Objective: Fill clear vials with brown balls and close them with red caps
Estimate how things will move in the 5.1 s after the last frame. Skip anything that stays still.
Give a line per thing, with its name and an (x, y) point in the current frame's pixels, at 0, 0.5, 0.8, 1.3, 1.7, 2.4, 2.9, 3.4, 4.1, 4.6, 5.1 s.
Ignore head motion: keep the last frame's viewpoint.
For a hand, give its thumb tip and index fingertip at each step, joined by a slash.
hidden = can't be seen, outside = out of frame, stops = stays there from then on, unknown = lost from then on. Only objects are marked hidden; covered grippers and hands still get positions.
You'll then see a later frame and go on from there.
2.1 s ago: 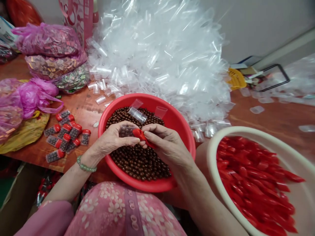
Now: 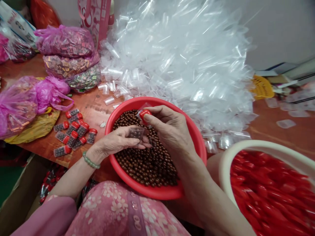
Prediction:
clear vial of brown balls: (136, 133) (138, 130) (138, 131) (135, 132) (137, 134) (131, 131) (128, 132) (127, 132) (122, 135) (80, 121) (76, 122)
red cap: (145, 115) (150, 116) (149, 119) (141, 126) (139, 129) (134, 124) (132, 127) (130, 121) (124, 125) (86, 119) (81, 121)
left hand: (145, 143)/(151, 134) (146, 135)/(149, 127) (147, 136)/(151, 129) (145, 136)/(143, 138) (142, 140)/(143, 139) (146, 132)/(145, 134) (143, 136)/(142, 137) (127, 112)/(143, 121) unknown
right hand: (142, 117)/(142, 113) (148, 117)/(150, 112) (146, 122)/(148, 114) (141, 129)/(138, 124) (140, 132)/(137, 129) (129, 140)/(131, 117) (128, 140)/(127, 119) (122, 140)/(124, 115) (121, 141)/(119, 119) (160, 123)/(155, 122) (149, 143)/(151, 140)

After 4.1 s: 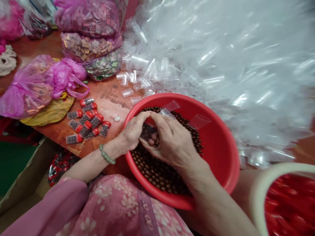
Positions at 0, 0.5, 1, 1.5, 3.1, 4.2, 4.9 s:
clear vial of brown balls: (147, 132) (98, 110) (89, 110) (88, 113) stops
red cap: (150, 121) (105, 108) (96, 110) stops
clear vial of brown balls: hidden (174, 144) (175, 142) (175, 142) (162, 128) (210, 127) (196, 121)
handful of red caps: hidden hidden hidden hidden hidden outside (217, 142)
right hand: (140, 138)/(146, 113) (190, 125)/(182, 122) (169, 144)/(171, 141) (176, 141)/(171, 137) unknown

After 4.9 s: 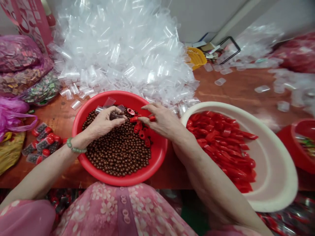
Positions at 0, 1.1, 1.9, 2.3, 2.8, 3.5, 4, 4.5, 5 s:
clear vial of brown balls: (116, 116) (109, 139) (106, 139) (105, 139) (104, 139) (97, 133) stops
handful of red caps: (143, 122) (129, 117) stops
red cap: hidden (119, 129) (115, 135) (109, 131) (115, 130) (113, 130) (111, 139) (110, 139) (115, 132)
left hand: (128, 121)/(125, 117) (120, 146)/(120, 140) (115, 149)/(116, 139) (114, 151)/(115, 140) (111, 152)/(114, 137) (107, 136)/(108, 131) (109, 139)/(106, 131) (108, 138)/(105, 132) (106, 138)/(106, 131)
right hand: (139, 118)/(139, 110) (124, 133)/(114, 127) (124, 136)/(113, 135) (119, 131)/(109, 131) (123, 130)/(114, 129) (118, 133)/(114, 127) (113, 143)/(107, 136) (109, 144)/(110, 133) (114, 133)/(118, 130)

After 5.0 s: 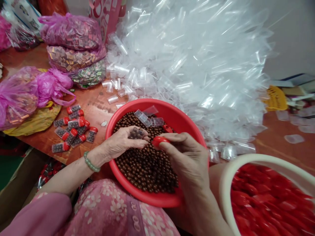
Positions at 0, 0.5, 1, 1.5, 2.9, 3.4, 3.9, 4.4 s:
clear vial of brown balls: (138, 134) (157, 154) (159, 156) (156, 157) (140, 150) (134, 146) (129, 147) (126, 153)
red cap: (159, 142) (190, 138) (189, 148) (181, 151) (145, 145) (139, 141) (134, 142) (132, 144)
left hand: (151, 144)/(148, 135) (155, 151)/(161, 141) (159, 156)/(163, 146) (158, 157)/(159, 151) (151, 153)/(154, 153) (151, 148)/(147, 152) (154, 151)/(147, 152) (143, 131)/(145, 154)
right hand: (158, 142)/(163, 140) (183, 133)/(187, 129) (174, 142)/(174, 132) (168, 146)/(169, 137) (149, 145)/(149, 136) (134, 155)/(146, 132) (132, 152)/(142, 133) (130, 153)/(137, 134)

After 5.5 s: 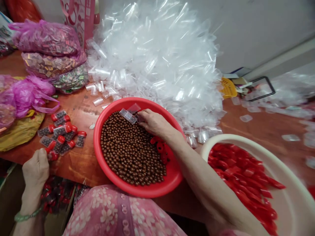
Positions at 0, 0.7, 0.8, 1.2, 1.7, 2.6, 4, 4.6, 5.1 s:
clear vial of brown balls: (45, 157) (31, 146) stops
red cap: (53, 156) (36, 138) stops
clear plastic vial: (140, 117) (133, 138) (131, 142) (126, 144) (126, 140) (124, 140) (122, 139) (123, 137) (117, 132)
red cap: hidden hidden hidden hidden hidden hidden (133, 134) (139, 135) (126, 137)
left hand: (47, 152)/(46, 160) (57, 135)/(53, 134) (58, 135)/(53, 131) (56, 133)/(52, 128) (121, 144)/(120, 129) (129, 144)/(130, 139) (129, 143)/(133, 137) (129, 140)/(131, 135) (130, 139)/(125, 131)
right hand: (141, 122)/(137, 116) (138, 140)/(133, 144) (134, 145)/(128, 146) (124, 154)/(117, 141) (128, 150)/(119, 135) (160, 124)/(157, 122) (133, 130)/(135, 135) (136, 130)/(140, 134) (126, 133)/(129, 138)

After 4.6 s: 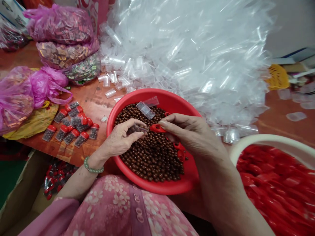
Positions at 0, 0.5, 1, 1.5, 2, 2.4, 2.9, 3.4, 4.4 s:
clear plastic vial: (138, 130) (131, 125) (128, 122) (132, 124) (130, 125) (133, 123) (136, 127) stops
red cap: (157, 128) (141, 130) (150, 133) (142, 128) (159, 109) (144, 106) (157, 101) (158, 105) (150, 120)
left hand: (145, 134)/(147, 129) (147, 132)/(140, 124) (142, 128)/(135, 122) (140, 132)/(140, 122) (127, 120)/(140, 116) (134, 124)/(142, 117) (143, 129)/(146, 122) (149, 132)/(155, 128) (146, 132)/(151, 128)
right hand: (155, 123)/(158, 128) (143, 126)/(145, 131) (148, 137)/(154, 127) (143, 133)/(137, 118) (157, 111)/(160, 104) (143, 109)/(145, 102) (154, 101)/(155, 97) (158, 106)/(157, 100) (151, 122)/(147, 115)

